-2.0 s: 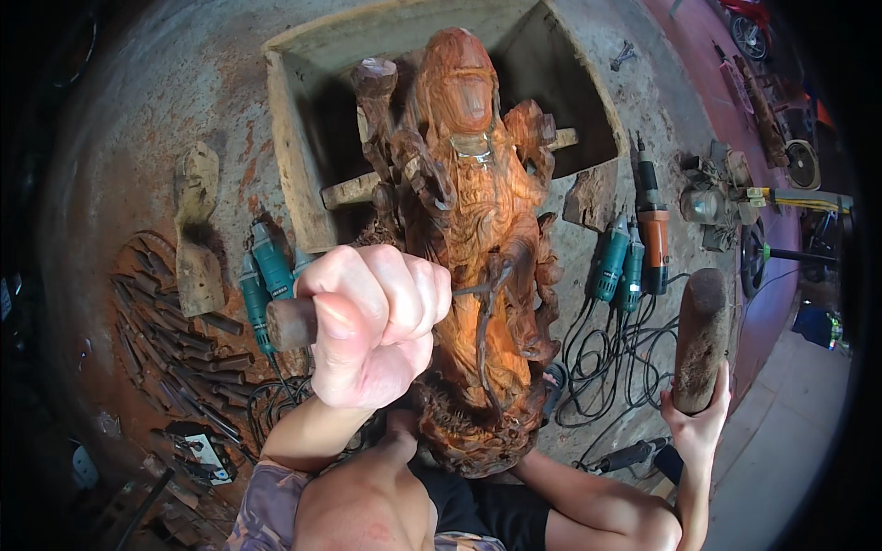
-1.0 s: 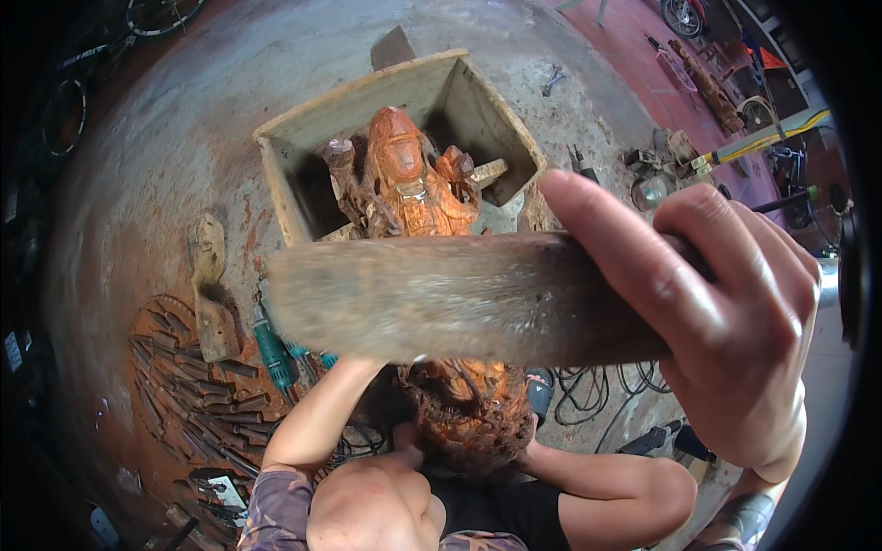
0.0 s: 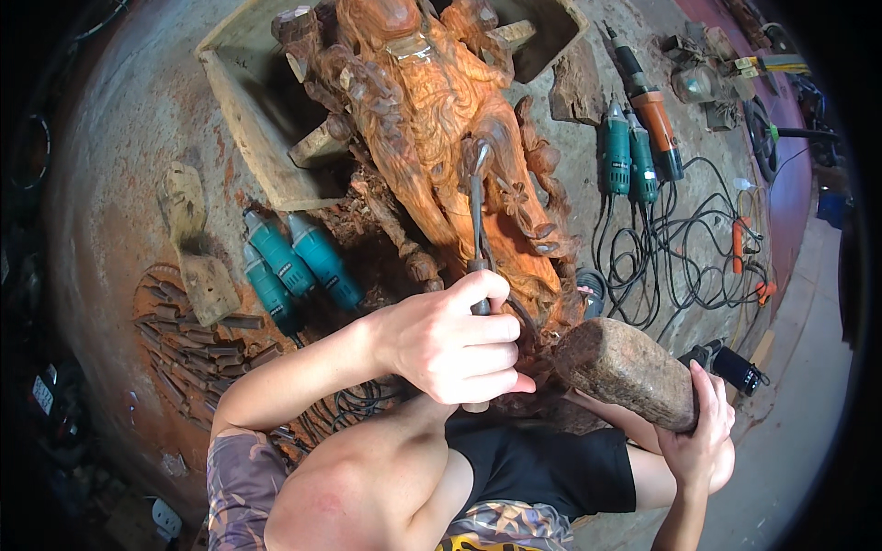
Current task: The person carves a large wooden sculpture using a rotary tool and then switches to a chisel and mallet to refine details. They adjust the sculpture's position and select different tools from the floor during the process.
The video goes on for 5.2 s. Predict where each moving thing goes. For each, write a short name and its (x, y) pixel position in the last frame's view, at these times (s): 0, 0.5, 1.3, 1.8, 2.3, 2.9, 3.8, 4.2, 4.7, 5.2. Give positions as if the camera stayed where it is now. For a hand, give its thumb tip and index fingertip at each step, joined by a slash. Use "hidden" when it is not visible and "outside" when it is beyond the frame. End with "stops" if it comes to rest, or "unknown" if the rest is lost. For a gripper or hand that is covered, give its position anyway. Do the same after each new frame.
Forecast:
wooden club mallet: (645, 383) (635, 394) (636, 392) (577, 448) (568, 444) (569, 441) (564, 457) (566, 450) (568, 478) (691, 384)
slender bent-tip metal chisel: (478, 278) (469, 274) (478, 274) (461, 278) (458, 277) (456, 268) (452, 273) (448, 268) (452, 268) (549, 248)
left hand: (525, 374)/(480, 366) (504, 380)/(458, 365) (532, 371)/(477, 366) (505, 361)/(460, 362) (503, 354)/(437, 361) (510, 372)/(437, 360) (518, 402)/(447, 356) (515, 398)/(445, 364) (515, 385)/(438, 358) (596, 322)/(586, 319)
right hand: (659, 419)/(695, 369) (657, 421)/(688, 374) (661, 433)/(693, 380) (624, 424)/(608, 438) (628, 432)/(626, 424) (632, 431)/(631, 420) (630, 438)/(629, 428) (627, 440)/(627, 427) (630, 441)/(627, 433) (690, 415)/(738, 345)

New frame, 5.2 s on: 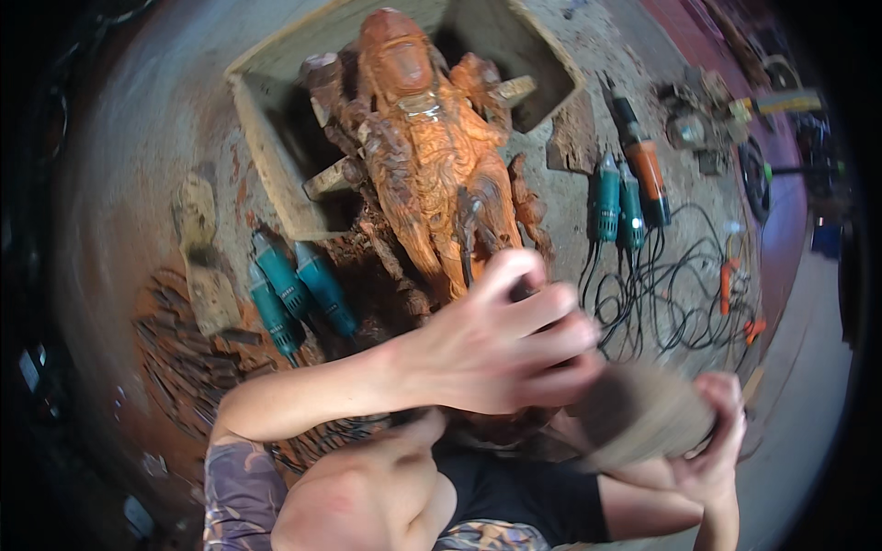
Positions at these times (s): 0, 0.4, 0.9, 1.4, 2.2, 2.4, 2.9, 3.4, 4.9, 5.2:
wooden club mallet: (659, 416) (692, 220) (687, 188) (692, 165) (685, 190) (679, 197) (693, 197) (696, 191) (694, 156) (703, 154)
slender bent-tip metal chisel: (526, 292) (585, 194) (555, 192) (544, 180) (549, 192) (549, 193) (555, 188) (554, 187) (540, 170) (588, 192)
left hand: (565, 358)/(555, 354) (637, 183)/(644, 142) (615, 174)/(604, 144) (600, 154)/(586, 114) (601, 174)/(592, 139) (599, 177)/(588, 147) (613, 177)/(597, 149) (606, 176)/(596, 134) (587, 149)/(566, 97) (620, 178)/(598, 116)
right hand: (658, 444)/(704, 380) (658, 274)/(681, 240) (664, 230)/(678, 200) (680, 208)/(685, 170) (666, 242)/(673, 205) (664, 249)/(672, 214) (672, 243)/(684, 212) (682, 235)/(692, 201) (688, 208)/(694, 151) (687, 213)/(695, 164)

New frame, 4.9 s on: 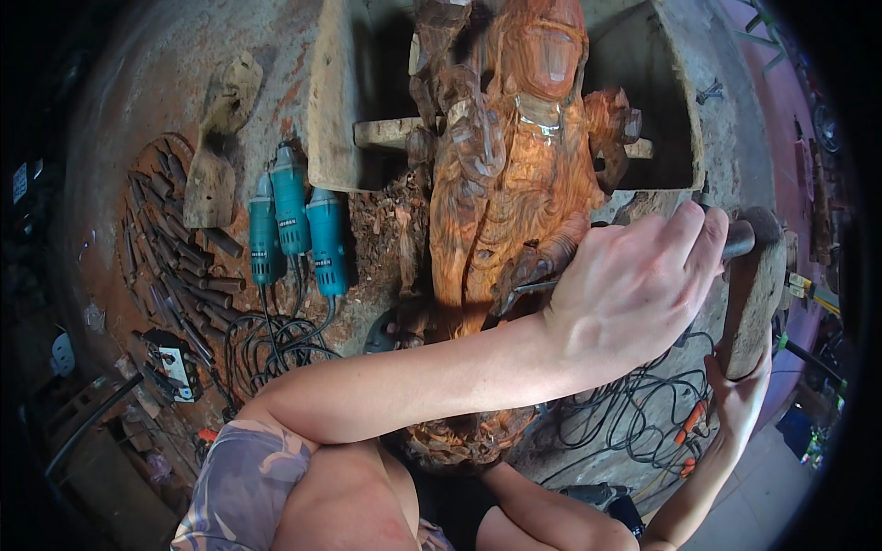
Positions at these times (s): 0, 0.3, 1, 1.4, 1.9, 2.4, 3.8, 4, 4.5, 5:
wooden club mallet: (748, 317) (758, 323) (614, 424) (628, 426) (635, 410) (639, 410) (617, 424) (606, 430) (737, 380) (799, 303)
slender bent-tip metal chisel: (627, 264) (660, 323) (283, 311) hidden hidden hidden hidden hidden hidden hidden
dark thick-handled gouge chisel: hidden hidden hidden hidden hidden hidden hidden (179, 311) (449, 228) (461, 224)
left hand: (684, 276)/(699, 211) (695, 327)/(719, 257) (289, 320)/(295, 314) (247, 326)/(242, 307) (213, 282)/(214, 273) (174, 304)/(169, 291) (209, 337)/(209, 326) (145, 312)/(145, 302) (454, 245)/(427, 167) (487, 259)/(469, 200)
right hand: (715, 359)/(750, 312) (712, 366)/(744, 325) (568, 453)/(596, 432) (580, 447)/(604, 427) (588, 439)/(609, 416) (590, 440)/(616, 417) (576, 456)/(599, 439) (562, 456)/(593, 435) (687, 440)/(737, 387) unknown

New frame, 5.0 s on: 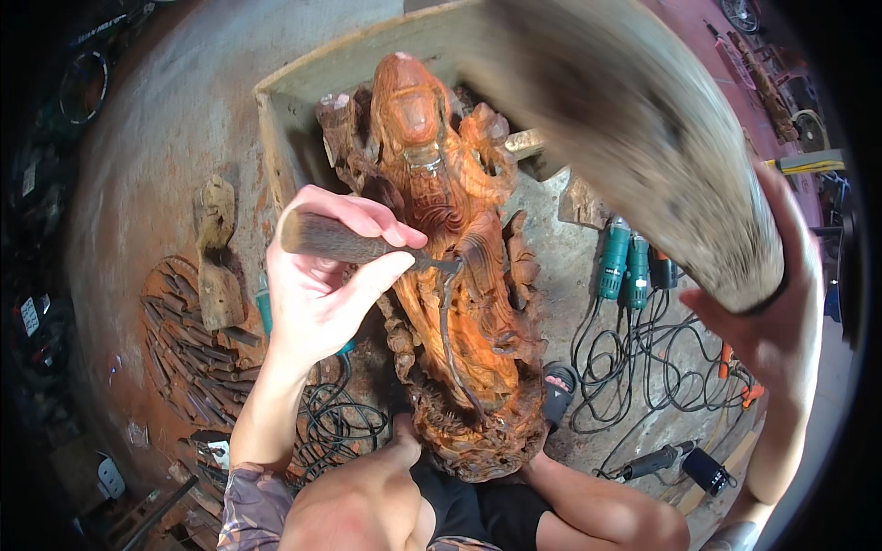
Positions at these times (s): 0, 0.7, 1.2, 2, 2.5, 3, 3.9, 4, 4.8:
wooden club mallet: (668, 172) (688, 235) (650, 328) (659, 265) (664, 231) (669, 288) (657, 293) (659, 287) (653, 286)
dark thick-handled gouge chisel: (372, 251) (387, 258) (382, 289) (377, 244) (390, 246) (393, 295) (448, 256) (447, 247) (491, 277)
left hand: (401, 267)/(367, 235) (410, 257)/(411, 230) (426, 270)/(418, 235) (388, 253)/(369, 203) (410, 255)/(396, 228) (428, 279)/(437, 247) (478, 280)/(484, 236) (471, 267)/(472, 225) (499, 286)/(517, 265)

